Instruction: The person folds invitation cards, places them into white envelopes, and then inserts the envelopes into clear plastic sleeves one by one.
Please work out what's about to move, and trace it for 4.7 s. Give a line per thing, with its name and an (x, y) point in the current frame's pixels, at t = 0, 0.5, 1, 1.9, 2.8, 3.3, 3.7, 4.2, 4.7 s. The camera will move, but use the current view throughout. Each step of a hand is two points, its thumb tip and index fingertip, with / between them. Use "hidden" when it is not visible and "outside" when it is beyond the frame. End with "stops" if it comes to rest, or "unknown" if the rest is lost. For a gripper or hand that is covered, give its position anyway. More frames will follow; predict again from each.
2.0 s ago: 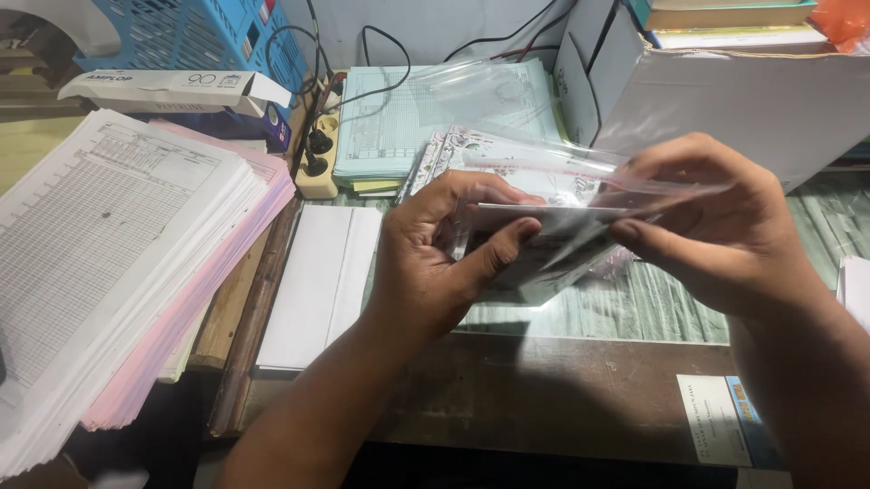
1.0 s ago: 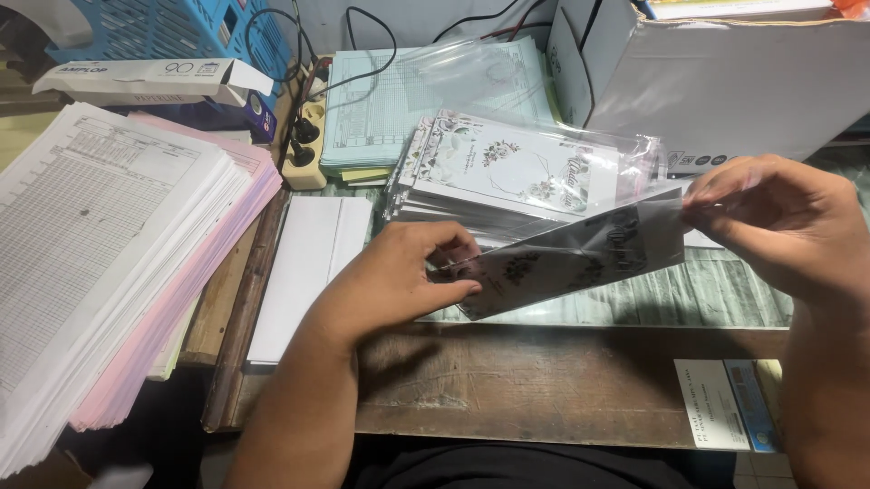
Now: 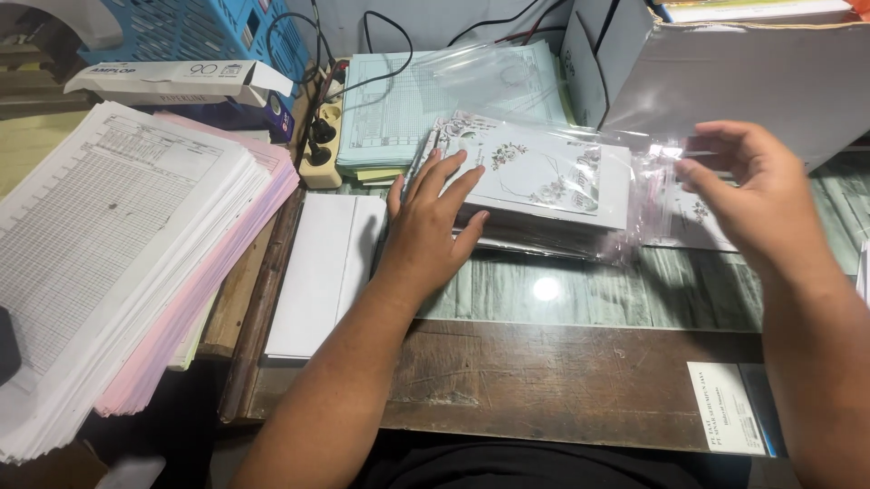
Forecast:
floral invitation card: (696, 217) (696, 217) (696, 217) (696, 217) hidden hidden (647, 309) (604, 305) (600, 288)
left hand: (481, 216)/(482, 174) (480, 212)/(487, 179) (514, 238)/(519, 205) (532, 258)/(537, 233) (538, 264)/(541, 243) (553, 286)/(553, 234) (559, 365)/(589, 266) (493, 305)/(552, 290) (489, 296)/(547, 280)
right hand: (681, 165)/(692, 137) (712, 257)/(700, 193) (708, 262)/(687, 194) (711, 274)/(694, 195) unknown

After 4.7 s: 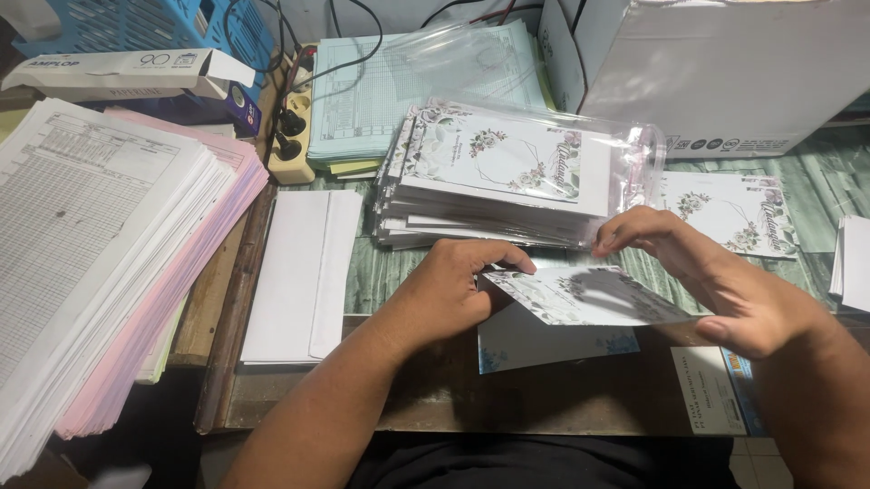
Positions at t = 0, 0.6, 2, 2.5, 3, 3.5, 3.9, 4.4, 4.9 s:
floral invitation card: (571, 306) (583, 243) (590, 227) (590, 226) (521, 151) (520, 196) (505, 226) (503, 250) (509, 270)
white envelope: (302, 277) (302, 277) (324, 259) (315, 212) (617, 263) (601, 250) (598, 238) (588, 261) (608, 264)
left hand: (471, 291)/(529, 272) (499, 241)/(506, 234) (365, 252)/(325, 226) (312, 252)/(315, 257) (526, 234)/(515, 203) (523, 225)/(477, 200) (378, 169)/(451, 186) (437, 192)/(535, 195) (410, 212)/(469, 215)
right hand: (694, 324)/(611, 251) (663, 240)/(640, 183) (680, 258)/(677, 238) (668, 253)/(669, 232) (660, 230)/(615, 237) (613, 246)/(593, 206) (614, 226)/(598, 186) (605, 226)/(589, 200) (626, 220)/(634, 159)

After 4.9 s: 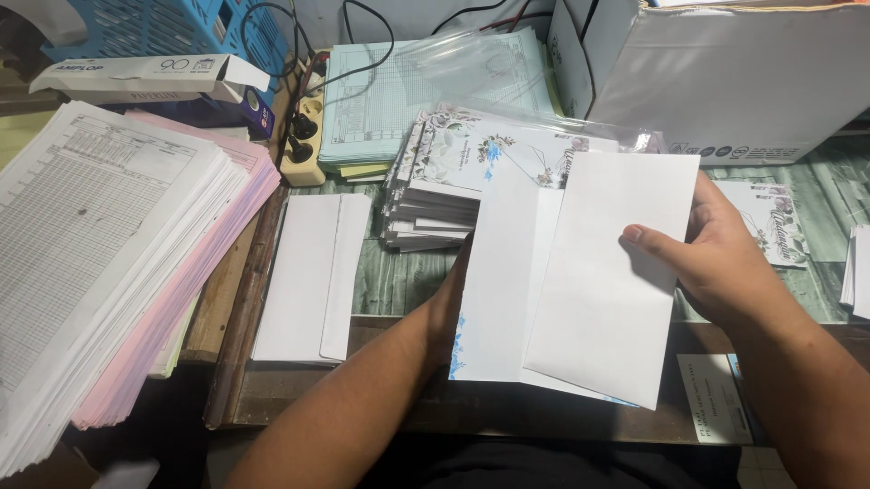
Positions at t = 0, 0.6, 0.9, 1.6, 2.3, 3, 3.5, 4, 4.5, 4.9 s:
floral invitation card: (514, 278) (516, 278) (513, 280) (513, 280) (511, 282) (568, 248) (574, 260) (648, 224) (631, 357) (625, 364)
white envelope: (612, 274) (602, 282) (598, 287) (598, 286) (596, 288) (591, 140) (599, 208) (671, 101) (550, 344) (546, 354)
clear plastic sleeve: hidden hidden hidden hidden (466, 77) (466, 77) (466, 77) (466, 77) (487, 68) (482, 66)
left hand: (417, 219)/(476, 222) (438, 243)/(493, 250) (441, 253)/(494, 260) (448, 262)/(499, 272) (497, 242)/(574, 269) (545, 276)/(538, 251) (542, 273)/(535, 257) (499, 201)/(491, 175) (478, 75)/(472, 70) (454, 81)/(472, 80)
right hand: (630, 230)/(639, 170) (616, 240)/(623, 181) (614, 245)/(617, 188) (612, 244)/(617, 182) (608, 246)/(613, 181) (609, 259)/(620, 195) (593, 283)/(599, 224) (667, 239)/(655, 190) (651, 332)/(617, 299) (658, 340)/(618, 306)

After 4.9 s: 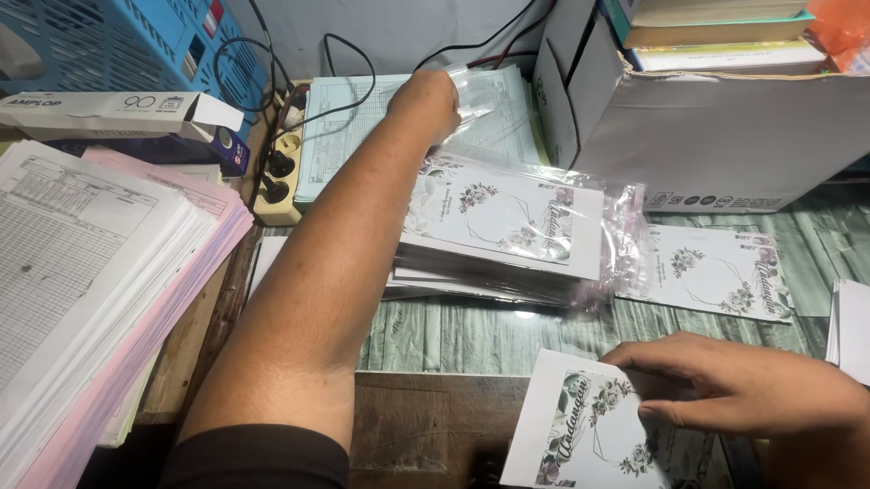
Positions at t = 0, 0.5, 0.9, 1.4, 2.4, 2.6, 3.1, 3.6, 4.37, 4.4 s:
floral invitation card: (614, 429) (615, 416) (649, 342) (649, 372) (667, 433) (666, 440) (701, 395) (723, 215) (661, 288) (657, 291)
white envelope: (533, 414) (531, 394) (669, 270) (711, 304) (709, 410) (704, 420) (768, 334) outside (665, 150) (660, 154)
clear plastic sleeve: (469, 106) (443, 115) (465, 133) (544, 395) (485, 401) (490, 398) (508, 402) (518, 472) (521, 487) (521, 487)
left hand: (440, 120)/(459, 119) (465, 93)/(429, 78) (490, 81)/(450, 72) (578, 403)/(544, 380) (485, 272)/(478, 267) (488, 271)/(488, 246) (499, 294)/(506, 261) (557, 443)/(584, 411) (551, 412)/(568, 370) (550, 411)/(567, 367)
right hand: (648, 407)/(607, 363) (643, 396)/(606, 347) (667, 354)/(641, 329) (649, 385)/(638, 379) (656, 422)/(657, 424) (666, 423)/(653, 431) (699, 392)/(688, 412) (726, 255)/(733, 215) (695, 278)/(670, 228) (693, 280)/(668, 231)

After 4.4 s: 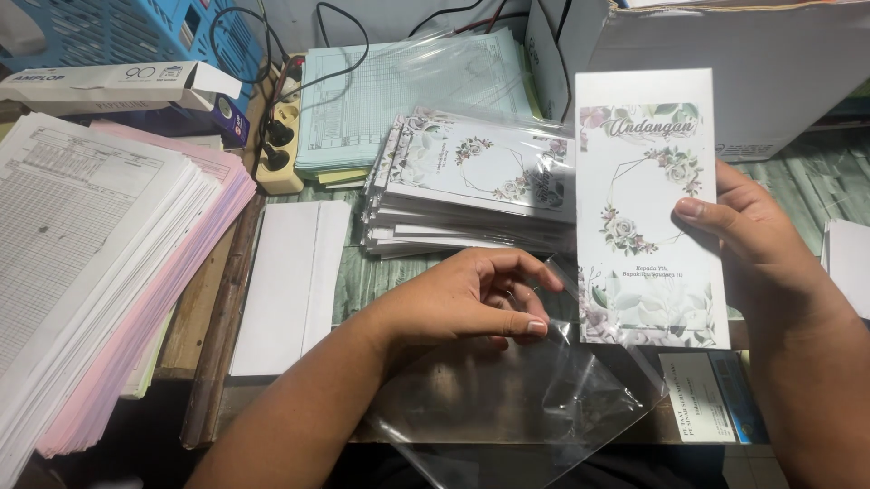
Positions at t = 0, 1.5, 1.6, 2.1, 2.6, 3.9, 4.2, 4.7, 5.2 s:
floral invitation card: (646, 224) (600, 248) (603, 246) (606, 245) (622, 223) (615, 207) (614, 215) (596, 183) (533, 247)
white envelope: (644, 87) (657, 152) (660, 148) (646, 142) (696, 111) (723, 102) (741, 128) (672, 44) (556, 195)
clear plastic sleeve: (517, 394) (454, 376) (454, 376) (480, 361) (473, 347) (525, 320) (524, 315) (544, 278) (547, 233)
left hand: (543, 328)/(559, 294) (533, 297)/(532, 245) (534, 297)/(532, 243) (535, 311)/(536, 240) (531, 291)/(527, 232) (520, 254)/(529, 244) (516, 243)/(526, 219) (505, 219)/(509, 201) (491, 234)/(490, 200)
right hand: (678, 206)/(656, 167) (613, 248)/(592, 211) (614, 247)/(596, 210) (623, 239)/(610, 196) (622, 242)/(622, 211) (605, 260)/(595, 221) (678, 220)/(673, 141) (667, 190)/(728, 76) (629, 233)/(649, 135)

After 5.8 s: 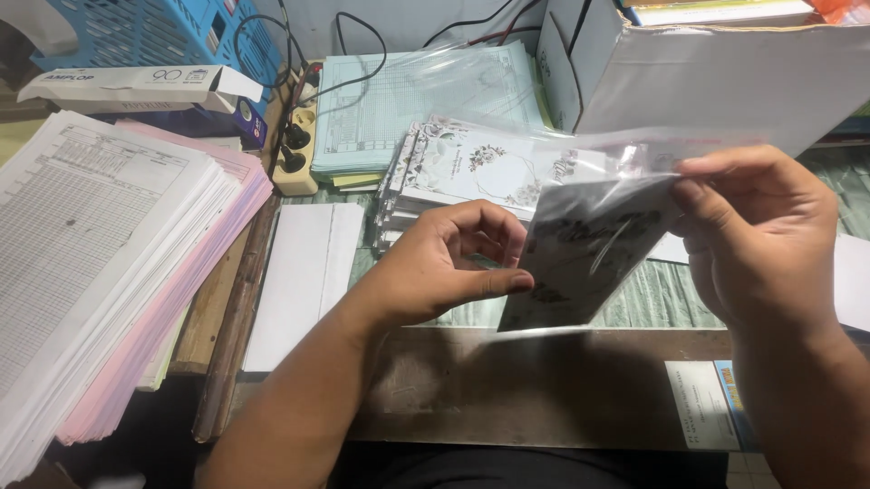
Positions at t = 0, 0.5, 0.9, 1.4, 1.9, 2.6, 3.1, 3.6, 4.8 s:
floral invitation card: (578, 255) (572, 280) (557, 314) (560, 158) (512, 168) stops
white envelope: (605, 190) (642, 204) (633, 235) (671, 145) (594, 176) stops
clear plastic sleeve: (587, 238) (584, 262) (570, 295) (576, 155) (529, 171) stops
floral invitation card: (669, 247) (669, 247) (669, 247) (669, 247) (669, 247) (669, 247) (707, 203) (718, 205) (615, 249)
left hand: (530, 286)/(520, 251) (518, 286)/(513, 274) (516, 299)/(520, 285) (431, 170)/(410, 137) (460, 209)/(458, 193) (473, 216)/(469, 193) (501, 239)/(500, 209) (536, 274)/(530, 216) (568, 306)/(544, 247)
right hand: (683, 189)/(692, 174) (680, 215)/(678, 185) (661, 234)/(644, 208) (694, 145)/(711, 138) (637, 181)/(629, 168) (673, 263)/(665, 186) (740, 173)/(748, 156) (763, 180)/(763, 147) (610, 288)/(594, 168)

